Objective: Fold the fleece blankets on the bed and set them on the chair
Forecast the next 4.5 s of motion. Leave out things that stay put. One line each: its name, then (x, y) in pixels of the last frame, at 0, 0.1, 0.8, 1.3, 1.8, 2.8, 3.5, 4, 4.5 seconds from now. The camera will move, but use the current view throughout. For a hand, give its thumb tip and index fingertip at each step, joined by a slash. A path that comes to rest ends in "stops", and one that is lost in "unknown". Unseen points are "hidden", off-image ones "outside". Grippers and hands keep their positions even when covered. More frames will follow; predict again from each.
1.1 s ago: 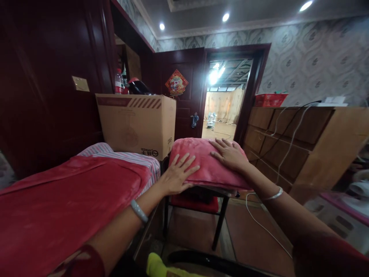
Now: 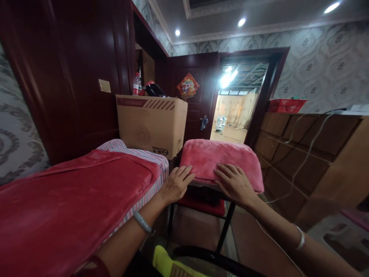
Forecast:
large coral-red fleece blanket: (61, 204) (61, 204) (61, 204) (61, 204) (61, 204) (61, 204) outside outside outside
left hand: (185, 184)/(196, 175) (181, 187)/(191, 179) (79, 217)/(88, 203) outside outside unknown
right hand: (217, 180)/(213, 172) (217, 180)/(213, 172) (194, 192)/(185, 178) (77, 235)/(68, 226) (78, 241)/(76, 229) (80, 241)/(79, 230) (86, 242)/(81, 231) (89, 239)/(84, 228) (85, 241)/(81, 229)

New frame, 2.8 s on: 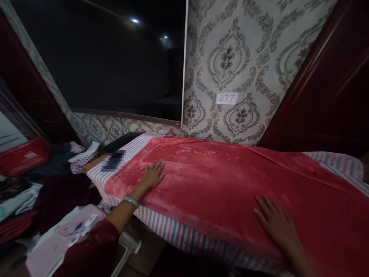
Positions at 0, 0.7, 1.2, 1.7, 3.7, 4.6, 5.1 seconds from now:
large coral-red fleece blanket: (222, 189) (217, 181) (218, 178) (218, 183) (224, 174) (227, 181) (223, 182)
left hand: (165, 173)/(165, 164) (145, 150)/(146, 150) (143, 148)/(144, 148) (137, 153)/(138, 152) (207, 179)/(210, 171) (209, 184)/(211, 177) (210, 185)/(212, 177)
right hand: (257, 210)/(256, 198) (258, 215)/(256, 201) (261, 217)/(260, 202) (259, 214)/(257, 200) outside outside (285, 182)/(287, 172)

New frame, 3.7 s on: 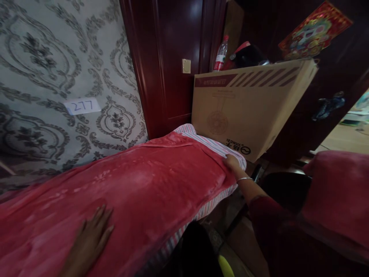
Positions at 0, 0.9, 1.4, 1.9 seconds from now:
large coral-red fleece blanket: (127, 196) (134, 201) (127, 207) (127, 207)
left hand: (104, 226)/(108, 209) (109, 229)/(112, 214) (110, 229)/(113, 214) (110, 230)/(115, 216)
right hand: (224, 159)/(224, 157) (232, 158)/(234, 156) (170, 166)/(169, 158) (162, 173)/(161, 165)

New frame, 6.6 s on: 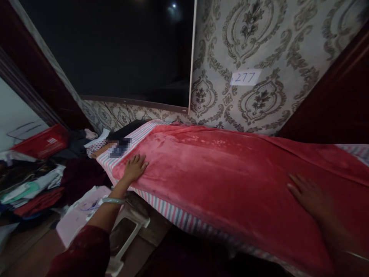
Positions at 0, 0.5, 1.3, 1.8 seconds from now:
large coral-red fleece blanket: (236, 177) (236, 177) (226, 178) (224, 177)
left hand: (146, 163)/(145, 156) (145, 170)/(149, 166) (181, 199)/(197, 190) (171, 196)/(184, 189)
right hand: (291, 183)/(289, 175) (288, 198)/(287, 188) (254, 237)/(251, 214) (277, 251)/(266, 223)

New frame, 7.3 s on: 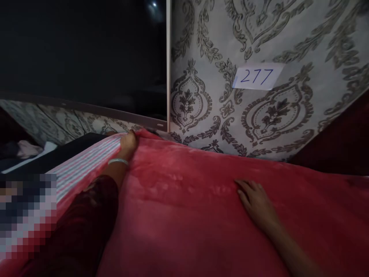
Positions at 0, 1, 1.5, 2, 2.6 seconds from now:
large coral-red fleece blanket: (216, 223) (202, 214) (204, 209) stops
left hand: (137, 137)/(132, 135) (146, 136)/(145, 134) (179, 159)/(183, 150) (184, 154)/(185, 150) (217, 167)/(215, 157)
right hand: (239, 189)/(233, 181) (239, 187)/(232, 179) (236, 186)/(234, 173) (233, 183)/(234, 170) (349, 179)/(340, 166)

